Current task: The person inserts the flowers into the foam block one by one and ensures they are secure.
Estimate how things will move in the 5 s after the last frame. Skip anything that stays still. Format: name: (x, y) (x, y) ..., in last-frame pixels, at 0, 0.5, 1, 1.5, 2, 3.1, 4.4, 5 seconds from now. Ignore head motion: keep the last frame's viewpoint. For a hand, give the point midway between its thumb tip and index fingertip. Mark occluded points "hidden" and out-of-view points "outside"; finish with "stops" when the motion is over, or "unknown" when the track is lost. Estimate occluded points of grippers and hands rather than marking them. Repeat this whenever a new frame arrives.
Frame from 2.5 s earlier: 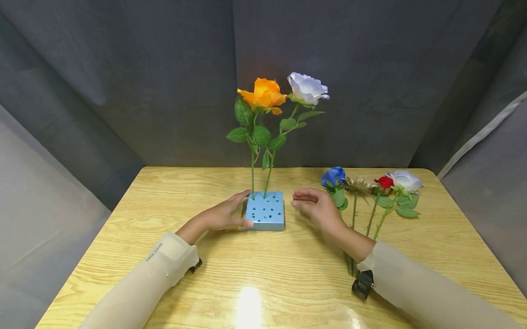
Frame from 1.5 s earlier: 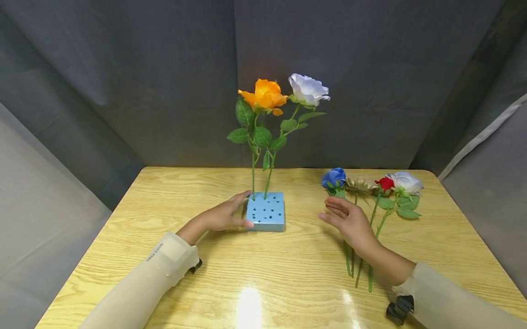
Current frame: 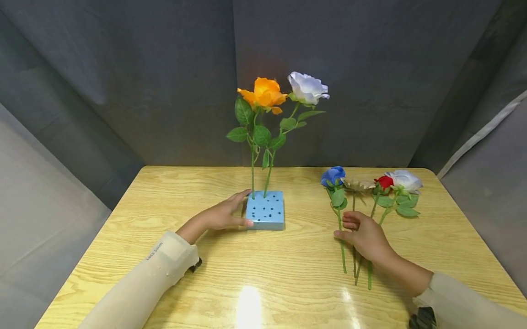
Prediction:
blue rose: (337, 196) (335, 197) (334, 197) (331, 195) (330, 193) (323, 187) (318, 157) (316, 152)
right hand: (344, 222) (341, 223) (340, 221) (341, 216) (340, 214) (327, 211) (315, 197) (310, 191)

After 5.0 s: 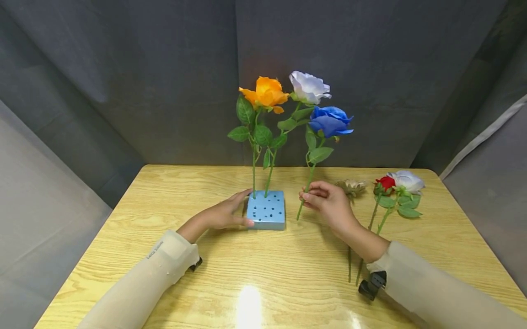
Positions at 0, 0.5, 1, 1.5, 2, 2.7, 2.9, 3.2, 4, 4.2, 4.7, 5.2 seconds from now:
blue rose: (318, 152) (309, 145) (303, 141) (299, 138) (295, 138) (289, 144) (288, 145) (287, 145) (285, 149) stops
right hand: (311, 191) (303, 183) (298, 177) (294, 173) (289, 174) (287, 178) (287, 178) (287, 178) (285, 183) stops

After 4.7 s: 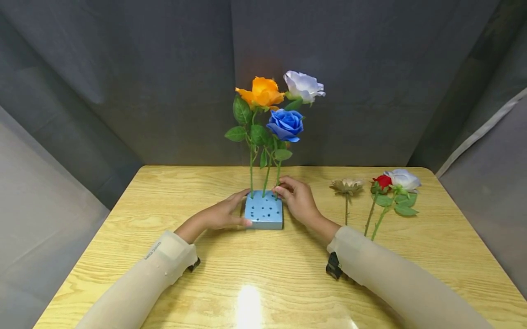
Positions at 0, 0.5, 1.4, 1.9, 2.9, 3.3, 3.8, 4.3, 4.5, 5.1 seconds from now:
right hand: (282, 184) (282, 186) (286, 185) (295, 187) (317, 194) (327, 200) (340, 208) (352, 218) (352, 221) (349, 225)

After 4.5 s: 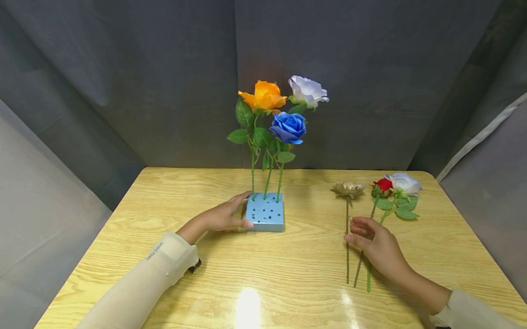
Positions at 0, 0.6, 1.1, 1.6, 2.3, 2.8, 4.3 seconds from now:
cream gerbera daisy: (348, 208) (348, 208) (347, 208) (346, 208) (344, 204) (332, 197) (311, 188)
right hand: (353, 223) (349, 228) (349, 230) (349, 229) (348, 221) (339, 220) (317, 221)

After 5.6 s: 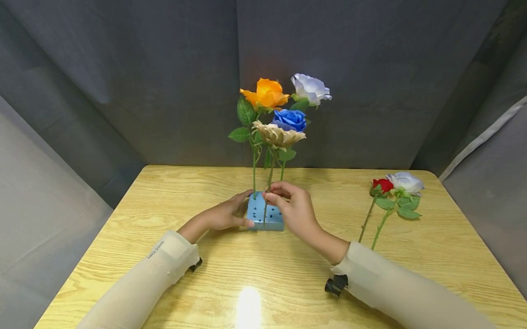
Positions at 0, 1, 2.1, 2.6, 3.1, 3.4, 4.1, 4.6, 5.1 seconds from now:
cream gerbera daisy: (273, 163) (260, 162) (258, 167) stops
right hand: (272, 193) (262, 189) (261, 195) (263, 195) (273, 197) (285, 198) (308, 203) (326, 210) (345, 218)

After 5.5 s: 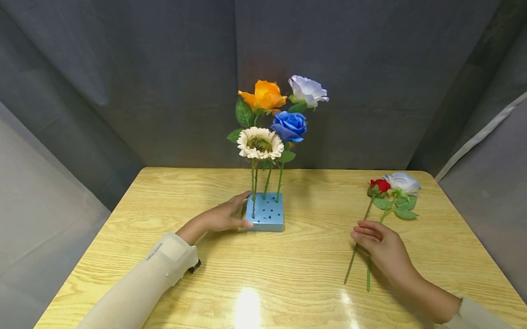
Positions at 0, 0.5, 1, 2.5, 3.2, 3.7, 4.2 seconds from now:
red rose: (368, 208) (368, 209) (357, 206) (358, 205) (350, 204) (343, 189) (337, 175)
white rose with shorter stem: (393, 203) (393, 203) (376, 194) (379, 196) stops
right hand: (359, 224) (364, 229) (360, 225) (353, 228) (350, 222) (343, 218) (335, 216)

